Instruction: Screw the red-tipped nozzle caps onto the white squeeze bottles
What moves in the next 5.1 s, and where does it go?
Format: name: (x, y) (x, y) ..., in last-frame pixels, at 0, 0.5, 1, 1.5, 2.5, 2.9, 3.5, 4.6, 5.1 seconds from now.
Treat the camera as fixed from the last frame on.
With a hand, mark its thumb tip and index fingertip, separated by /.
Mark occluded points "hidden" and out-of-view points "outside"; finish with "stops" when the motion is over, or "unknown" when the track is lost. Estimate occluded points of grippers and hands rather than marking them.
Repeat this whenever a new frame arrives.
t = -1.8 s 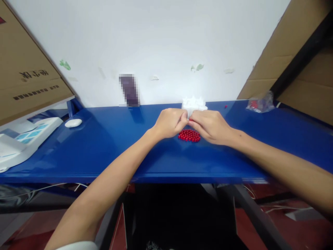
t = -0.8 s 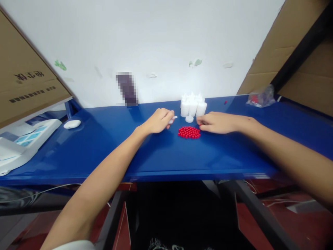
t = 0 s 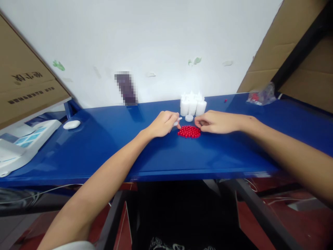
white nozzle cap: (177, 122) (186, 119) (198, 106) (190, 115) stops
left hand: (180, 115)/(178, 129) (189, 115)/(185, 122) (177, 108)/(174, 123) (180, 112)/(182, 117) (166, 102)/(162, 118) (170, 106)/(165, 122) (173, 109)/(169, 124) (163, 107)/(162, 120) (167, 110)/(170, 109)
right hand: (202, 129)/(205, 130) (186, 123)/(189, 126) (195, 106)/(197, 110) (191, 114)/(192, 117) (194, 122)/(205, 126) (200, 129)/(206, 128) (195, 128)/(190, 127) (198, 127)/(195, 128) (199, 125)/(196, 125)

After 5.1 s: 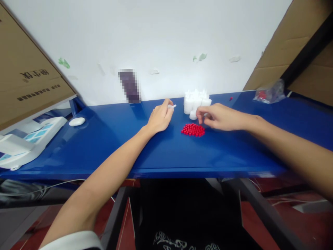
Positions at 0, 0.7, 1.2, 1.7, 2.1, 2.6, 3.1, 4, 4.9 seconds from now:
white nozzle cap: (171, 107) (181, 113) (179, 115) (176, 117) (175, 116) (174, 116) (174, 115) (177, 114) (177, 116)
small red tip: (200, 118) (188, 113) (175, 108) (183, 114) (181, 113) (180, 111) (180, 110) (183, 109) (183, 111)
left hand: (171, 108)/(173, 107) (189, 116)/(184, 112) (174, 113)/(176, 111) (184, 116)/(183, 116) (182, 114)/(181, 115) (182, 113)/(181, 114) (182, 113)/(182, 114) (184, 112)/(182, 115) (185, 114)/(180, 119)
right hand: (203, 123)/(200, 123) (199, 116)/(183, 114) (206, 107)/(193, 105) (201, 118)/(201, 120) (201, 125)/(206, 127) (202, 125)/(207, 128) (202, 126)/(207, 129) (206, 130)/(208, 130) (203, 128)/(208, 128)

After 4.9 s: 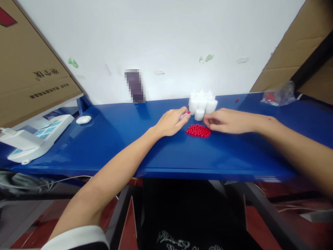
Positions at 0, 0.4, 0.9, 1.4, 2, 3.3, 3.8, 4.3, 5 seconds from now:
white nozzle cap: (183, 116) (193, 118) (182, 114) (188, 111) (180, 119) (179, 120) (187, 112) (190, 110) (195, 109)
small red tip: (189, 112) (199, 111) (185, 111) hidden hidden hidden hidden hidden hidden
left hand: (190, 115)/(185, 119) (200, 122)/(201, 112) (193, 114)/(189, 105) (188, 113)/(193, 111) (183, 125)/(182, 122) (184, 123)/(182, 124) (195, 117)/(191, 109) (185, 110)/(186, 114) (196, 114)/(198, 111)
right hand: (208, 129)/(214, 130) (197, 117)/(201, 122) (206, 106)/(206, 108) (208, 108)/(219, 116) (205, 120)/(213, 127) (208, 125)/(210, 127) (200, 120)/(188, 112) (209, 109)/(199, 99) (205, 109)/(203, 108)

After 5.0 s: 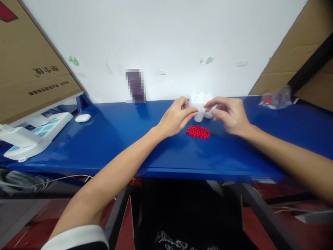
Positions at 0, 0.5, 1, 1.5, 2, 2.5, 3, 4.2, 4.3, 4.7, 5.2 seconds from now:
white nozzle cap: (195, 110) (205, 112) (217, 95) (204, 101) (201, 105) (201, 107) (201, 107) (201, 107) (201, 107) (203, 110) (206, 112)
left hand: (196, 115)/(198, 112) (200, 114)/(196, 119) (186, 115)/(175, 124) (184, 127)/(179, 128) (185, 124)/(180, 128) (185, 128)/(185, 127) (184, 128)/(187, 129) (184, 127)/(186, 128) (184, 127)/(187, 128) (193, 125)/(187, 128) (192, 127)/(186, 127)
right hand: (205, 111)/(203, 109) (200, 116)/(194, 112) (213, 99)/(211, 90) (207, 101)/(204, 96) (204, 103)/(202, 103) (211, 102)/(208, 106) (207, 109)/(205, 110) (202, 110)/(202, 103) (203, 111)/(204, 103) (201, 109)/(201, 111) (205, 109)/(207, 114)

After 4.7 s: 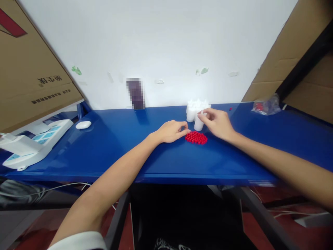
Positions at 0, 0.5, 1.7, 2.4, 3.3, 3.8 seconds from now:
white nozzle cap: (200, 117) (204, 118) (194, 122) (194, 123) hidden hidden
small red tip: hidden hidden hidden (186, 129) (193, 123) hidden
left hand: (191, 131)/(186, 133) (190, 132)/(185, 133) (189, 131)/(186, 132) (186, 131)/(187, 131) (192, 125)/(196, 124) (191, 126)/(197, 126)
right hand: (199, 115)/(198, 117) (202, 116)/(204, 120) (193, 124)/(187, 123) (194, 124)/(187, 124) (192, 124)/(195, 129) (192, 124)/(195, 129)

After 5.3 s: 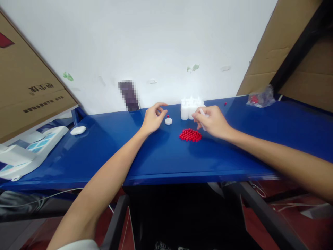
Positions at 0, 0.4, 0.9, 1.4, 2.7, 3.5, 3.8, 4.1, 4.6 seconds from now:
white nozzle cap: (202, 112) (195, 116) hidden hidden (167, 116) stops
left hand: (166, 111)/(168, 107) (185, 105)/(186, 104) (196, 114)/(204, 114) (194, 120)/(204, 118) (167, 112)/(169, 110) (180, 138)/(177, 137) (181, 140)/(180, 136) (180, 139)/(178, 137) (181, 137)/(176, 138)
right hand: (192, 115)/(198, 124) (186, 117)/(197, 126) (197, 117)/(190, 123) (194, 120)/(198, 130) (188, 114)/(196, 121) (193, 112)/(190, 117) (191, 116)/(188, 120) stops

